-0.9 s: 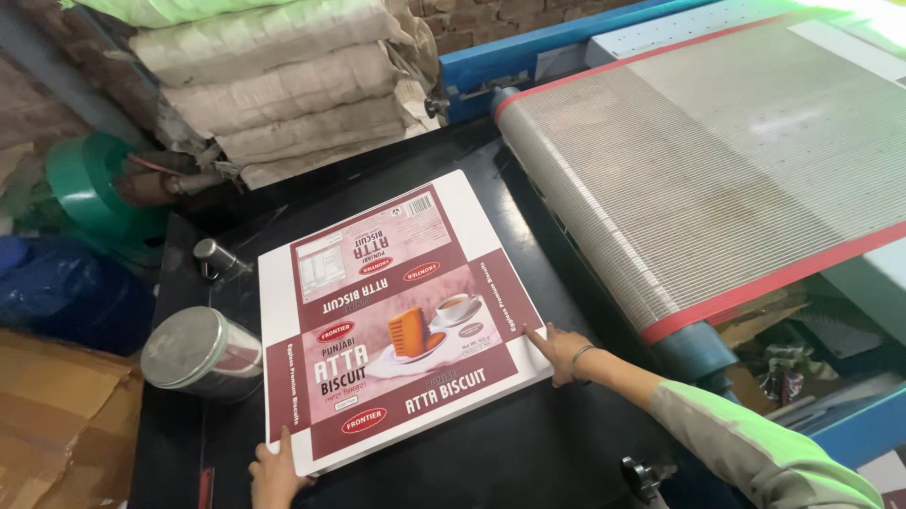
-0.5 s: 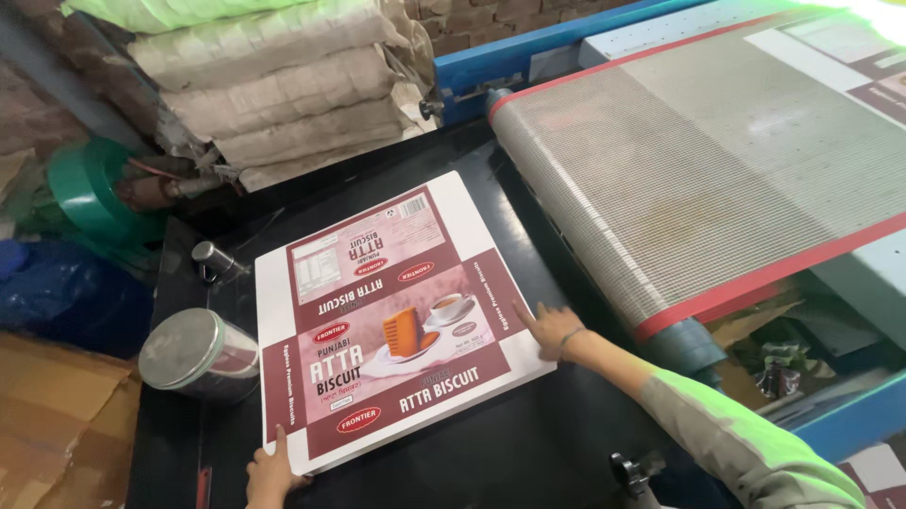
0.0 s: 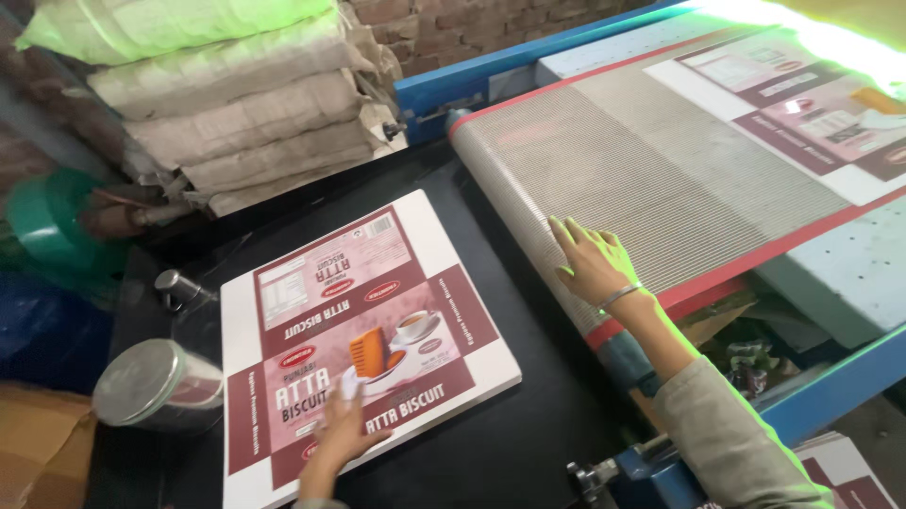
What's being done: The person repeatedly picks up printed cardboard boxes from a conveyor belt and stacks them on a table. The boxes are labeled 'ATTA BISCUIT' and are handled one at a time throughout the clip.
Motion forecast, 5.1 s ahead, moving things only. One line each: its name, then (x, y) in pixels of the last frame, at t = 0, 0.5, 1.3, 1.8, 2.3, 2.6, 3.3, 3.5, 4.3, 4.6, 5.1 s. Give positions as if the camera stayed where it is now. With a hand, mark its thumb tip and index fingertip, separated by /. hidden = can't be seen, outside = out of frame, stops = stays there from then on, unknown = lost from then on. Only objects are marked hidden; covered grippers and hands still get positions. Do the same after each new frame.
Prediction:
printed Atta Biscuit box sheet: (803, 102) (803, 102) (735, 136) (655, 179) (467, 224) (349, 332) (340, 349) (345, 344) (357, 340) stops
printed Atta Biscuit box sheet: hidden hidden hidden hidden hidden (731, 74) (731, 74) (731, 74) (731, 74) (731, 74) (709, 148)
left hand: (389, 439)/(358, 385) (422, 422)/(403, 383) (468, 336)/(462, 331) (484, 289)/(498, 302) (328, 336)/(316, 315) (243, 455)/(225, 432) outside/(234, 457) outside/(240, 455) (384, 473)/(366, 400) (397, 474)/(375, 402) (399, 460)/(376, 401)
right hand: (555, 273)/(552, 217) (575, 254)/(578, 205) (625, 223)/(644, 195) (545, 285)/(578, 242) (554, 291)/(531, 254) (484, 377)/(455, 359) (501, 378)/(489, 328) (502, 383)/(485, 336) (572, 273)/(572, 232) (574, 264)/(575, 226) (611, 243)/(619, 209)

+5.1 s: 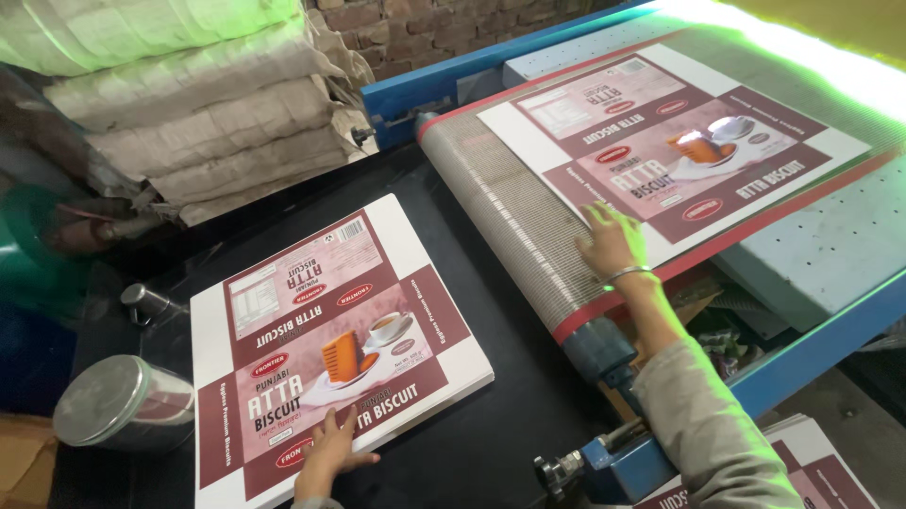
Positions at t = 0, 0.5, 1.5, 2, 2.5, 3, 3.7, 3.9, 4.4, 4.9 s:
printed Atta Biscuit box sheet: (661, 144) (597, 178) (323, 343) (322, 349) (332, 345) stops
printed Atta Biscuit box sheet: hidden hidden hidden hidden (656, 111) (656, 111) (656, 111) (656, 111) (637, 140) (547, 176)
left hand: (377, 463)/(354, 405) (435, 346)/(450, 347) (227, 476)/(208, 462) (234, 491)/(197, 480) (253, 487)/(218, 475) (374, 398)/(345, 383) (383, 391)/(359, 381) (383, 392)/(359, 382) (379, 392)/(355, 383) (454, 304)/(476, 307)
right hand: (577, 239)/(584, 206) (536, 280)/(571, 264) (458, 385)/(430, 365) (456, 373)/(428, 343) (508, 288)/(498, 261) (518, 277)/(511, 252) (515, 278)/(510, 252) (531, 267)/(527, 241) (615, 237)/(640, 205) (505, 312)/(521, 258)

